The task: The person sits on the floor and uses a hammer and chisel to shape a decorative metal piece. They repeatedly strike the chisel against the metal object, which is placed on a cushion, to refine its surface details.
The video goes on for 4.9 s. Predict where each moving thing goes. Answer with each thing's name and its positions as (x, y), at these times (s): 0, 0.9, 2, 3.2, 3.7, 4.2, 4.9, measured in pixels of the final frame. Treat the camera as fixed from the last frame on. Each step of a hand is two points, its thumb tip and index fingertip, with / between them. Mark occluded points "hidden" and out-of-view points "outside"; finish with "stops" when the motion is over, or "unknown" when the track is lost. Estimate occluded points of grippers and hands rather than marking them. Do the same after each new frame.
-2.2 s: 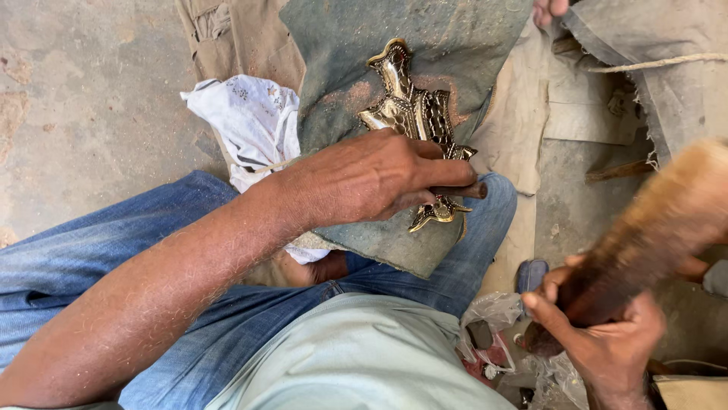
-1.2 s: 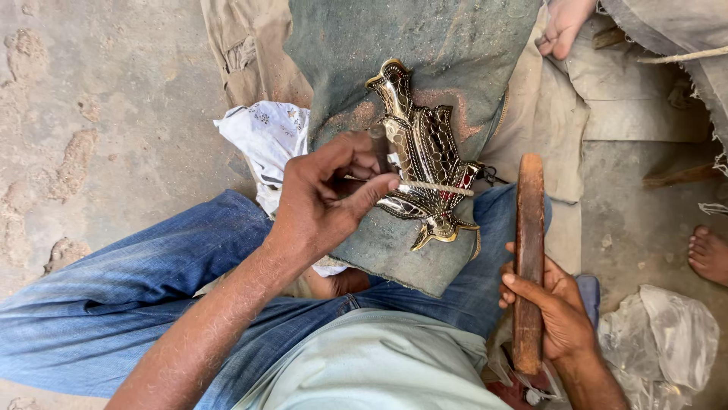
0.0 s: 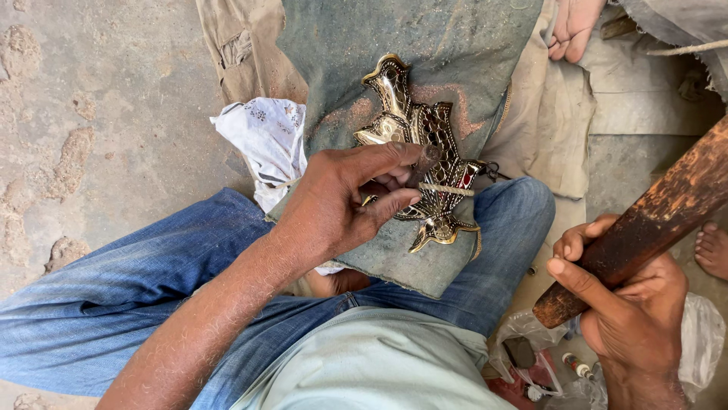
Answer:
wooden mallet stick: (643, 222) (574, 262) (524, 288) hidden hidden hidden hidden
small metal chisel: (419, 166) (463, 213) (469, 229) (354, 161) (336, 154) (334, 148) (380, 355)
grey-green cloth: (423, 71) (423, 71) (423, 71) (423, 71) (377, 78) (376, 107) (376, 107)
left hand: (416, 201)/(422, 150) (434, 205)/(476, 202) (440, 198)/(486, 208) (370, 164)/(373, 146) (359, 152)/(336, 114) (350, 143)/(327, 119) (352, 375)/(387, 350)
right hand: (559, 268)/(586, 235) (513, 307)/(539, 284) (491, 290)/(500, 273) (422, 267)/(417, 258) outside (525, 124)/(532, 101) (418, 219)/(413, 200)

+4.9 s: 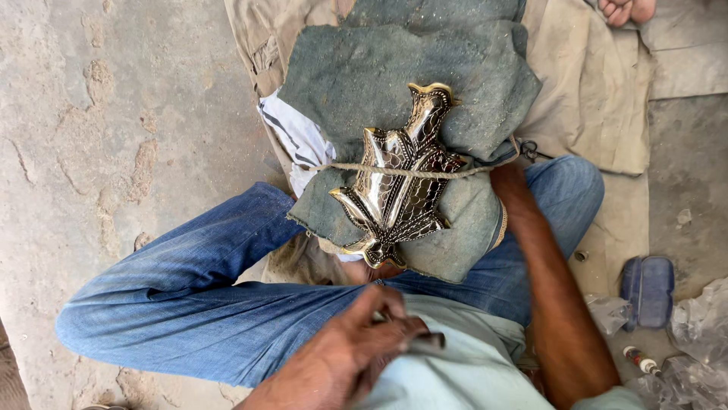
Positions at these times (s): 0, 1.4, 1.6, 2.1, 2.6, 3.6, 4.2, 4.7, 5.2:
wooden mallet stick: hidden (721, 88) outside (586, 87) (574, 64) (710, 11) (595, 48) (582, 95) (580, 79)
small metal chisel: (419, 341) (458, 96) (472, 97) (440, 88) (435, 93) (440, 89) (445, 90) (452, 88) (453, 83)
left hand: (392, 357)/(425, 337) (456, 132)/(469, 75) (459, 133)/(472, 83) (446, 120)/(440, 73) (440, 119)/(430, 76) (443, 121)/(436, 71) (445, 117)/(439, 67) (452, 120)/(449, 66) (451, 118)/(453, 58)
right hand: (474, 193)/(469, 174) (587, 214)/(627, 155) (607, 184)/(633, 148) (683, 131)/(687, 77) (667, 108)/(679, 35) (670, 99)/(692, 48) (658, 126)/(668, 61) (659, 134)/(669, 74) (665, 135)/(666, 72)

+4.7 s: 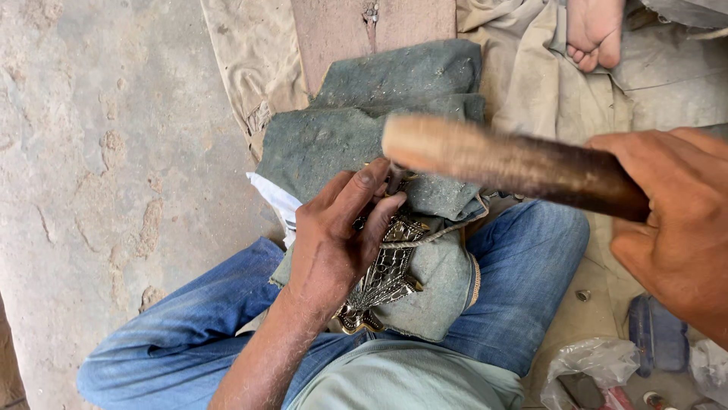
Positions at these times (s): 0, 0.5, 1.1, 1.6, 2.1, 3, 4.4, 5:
wooden mallet stick: (523, 166) (524, 149) (541, 127) (553, 130) (535, 148) (517, 124) (455, 137) (507, 139)
small metal chisel: (395, 178) (393, 176) (396, 171) (400, 169) (394, 168) (385, 167) (401, 182) (406, 182)
left hand: (400, 203)/(388, 162) (396, 203)/(389, 158) (398, 203)/(391, 158) (399, 202)/(392, 156) (399, 201)/(390, 155) (393, 195)/(380, 147) (400, 213)/(401, 165) (403, 211)/(409, 159)
right hand: (599, 201)/(595, 150) (608, 199)/(596, 145) (608, 182)/(609, 135) (614, 187)/(592, 140) (620, 179)/(600, 133) (607, 174)/(586, 119) (530, 182)/(520, 124) (580, 210)/(575, 148)

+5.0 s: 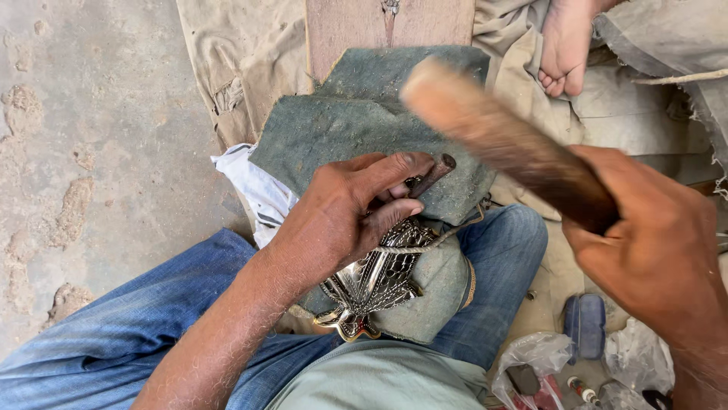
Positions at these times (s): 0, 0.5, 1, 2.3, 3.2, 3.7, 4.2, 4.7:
wooden mallet stick: (512, 146) (603, 180) (718, 190) (675, 101) (692, 116) (642, 317) (650, 16) (544, 56)
small metal chisel: (430, 177) (432, 183) (409, 163) (420, 164) (422, 169) (388, 143) (396, 134) (397, 129)
left hand: (423, 206)/(438, 154) (423, 213)/(437, 160) (409, 202)/(407, 160) (412, 197)/(423, 146) (414, 202)/(428, 150) (401, 183)/(392, 138) (408, 173)/(392, 123) (409, 170)/(393, 127)
right hand: (571, 216)/(576, 161) (610, 244)/(632, 207) (650, 237)/(698, 171) (642, 216)/(665, 189) (644, 232)/(658, 163) (489, 297)/(520, 255) (638, 141)/(659, 69) (654, 67)/(588, 23)

